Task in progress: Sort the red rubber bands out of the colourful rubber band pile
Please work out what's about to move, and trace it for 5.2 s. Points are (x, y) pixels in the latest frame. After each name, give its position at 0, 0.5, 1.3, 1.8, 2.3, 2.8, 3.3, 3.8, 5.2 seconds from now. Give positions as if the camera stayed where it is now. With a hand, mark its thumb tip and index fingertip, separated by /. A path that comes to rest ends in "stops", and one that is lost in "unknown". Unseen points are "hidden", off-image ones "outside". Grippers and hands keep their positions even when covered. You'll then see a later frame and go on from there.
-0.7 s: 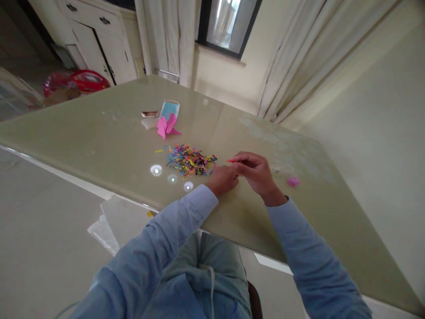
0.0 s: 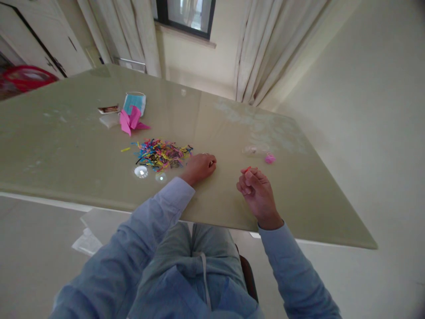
red rubber band: (247, 169) (259, 178) hidden hidden hidden hidden hidden hidden hidden
red rubber band: hidden hidden hidden hidden hidden hidden (152, 143) (174, 146) (255, 173)
left hand: (213, 164)/(212, 164) (212, 164)/(213, 164) (212, 165)/(213, 164) (160, 154)/(164, 151) (153, 151)/(157, 147) (154, 154)/(157, 151) (153, 147)/(155, 148) (175, 147)/(177, 148) (256, 174)/(252, 173)
right hand: (246, 172)/(242, 173) (259, 179)/(257, 179) (266, 180)/(264, 179) (266, 182)/(264, 180) (266, 182)/(264, 180) (266, 183)/(264, 180) stops

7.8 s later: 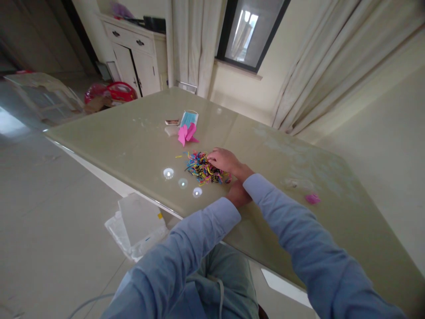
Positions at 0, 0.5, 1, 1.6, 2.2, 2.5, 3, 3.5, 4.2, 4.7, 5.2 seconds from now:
red rubber band: hidden hidden hidden hidden (221, 165) (228, 162) (229, 167) (228, 169) (232, 170) (241, 175) (280, 193)
right hand: (209, 160)/(210, 163) (213, 158)/(212, 160) (218, 161)/(219, 165) (219, 161)/(220, 165) (222, 166)/(220, 167) (228, 163)/(227, 161) (229, 166)/(226, 165) (230, 168)/(228, 167) (235, 168)/(232, 167) (241, 174)/(241, 172) (283, 194)/(283, 190)

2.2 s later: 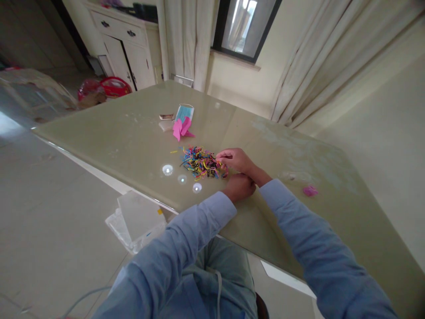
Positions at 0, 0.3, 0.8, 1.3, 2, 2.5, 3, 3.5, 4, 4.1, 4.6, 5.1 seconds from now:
red rubber band: (217, 159) (224, 156) (225, 161) (224, 163) (229, 164) (237, 169) (277, 186) (303, 206) hidden hidden hidden hidden
left hand: (252, 184)/(251, 184) (245, 179)/(248, 179) (226, 165)/(224, 168) (219, 168)/(220, 172) (211, 163)/(211, 165) (210, 161)/(210, 161) (250, 192)/(247, 194) (250, 193)/(246, 194) (249, 193)/(246, 195) (248, 191)/(245, 193) (210, 176)/(210, 176) (194, 177)/(197, 174)
right hand: (218, 161)/(216, 161) (224, 157)/(223, 155) (224, 161)/(222, 159) (226, 162)/(224, 161) (231, 162)/(229, 161) (237, 168)/(238, 166) (280, 187)/(280, 183) (305, 205)/(304, 203) (313, 213)/(311, 209) (315, 219)/(314, 214) (316, 229)/(314, 225) (314, 230)/(312, 225)

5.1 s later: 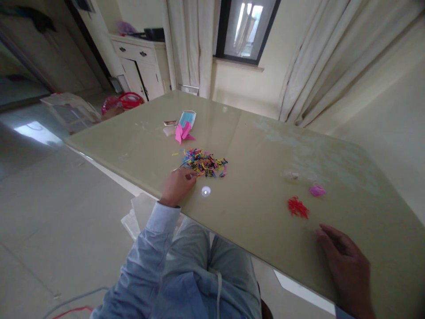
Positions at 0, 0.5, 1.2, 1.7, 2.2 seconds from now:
red rubber band: hidden (194, 172) (239, 174) (293, 205) (298, 204)
left hand: (193, 177)/(196, 175) (194, 173)/(195, 175) (239, 176)/(234, 182) (295, 205)/(286, 209) (297, 204)/(292, 209)

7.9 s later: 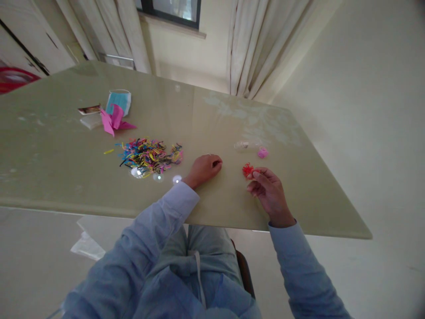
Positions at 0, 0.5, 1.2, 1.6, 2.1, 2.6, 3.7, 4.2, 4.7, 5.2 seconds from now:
red rubber band: hidden hidden hidden hidden hidden hidden (162, 152) (194, 178) (233, 168) (247, 168)
left hand: (219, 164)/(221, 165) (218, 164)/(220, 166) (153, 155)/(157, 155) (139, 157)/(139, 146) (151, 149)/(154, 147) (161, 155)/(161, 155) (160, 153)/(159, 154) (193, 181)/(191, 182) (234, 172)/(230, 173) (244, 172)/(242, 175)
right hand: (253, 173)/(254, 174) (258, 172)/(255, 173) (258, 176)/(257, 174) (258, 177)/(259, 173) (258, 176)/(259, 174) (257, 176)/(258, 173) (256, 176)/(257, 174) (257, 177)/(256, 175) (258, 179)/(255, 176) (263, 178)/(260, 177)

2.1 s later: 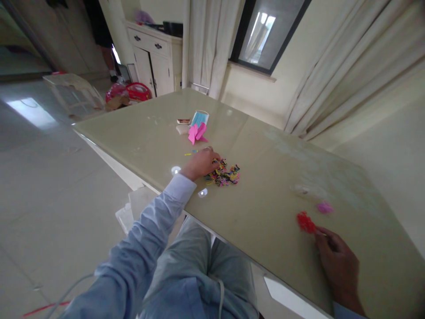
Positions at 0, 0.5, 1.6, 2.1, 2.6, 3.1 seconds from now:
red rubber band: hidden hidden (227, 169) (266, 207) (294, 211) (303, 216)
left hand: (218, 163)/(219, 162) (221, 170)/(219, 169) (226, 170)/(224, 170) (269, 210)/(260, 210) (295, 216)/(290, 216) (299, 219)/(294, 221)
right hand: (317, 232)/(315, 229) (317, 232)/(315, 228) (316, 232)/(314, 229) (317, 233)/(313, 229) (319, 236)/(311, 230) (326, 238)/(318, 234)

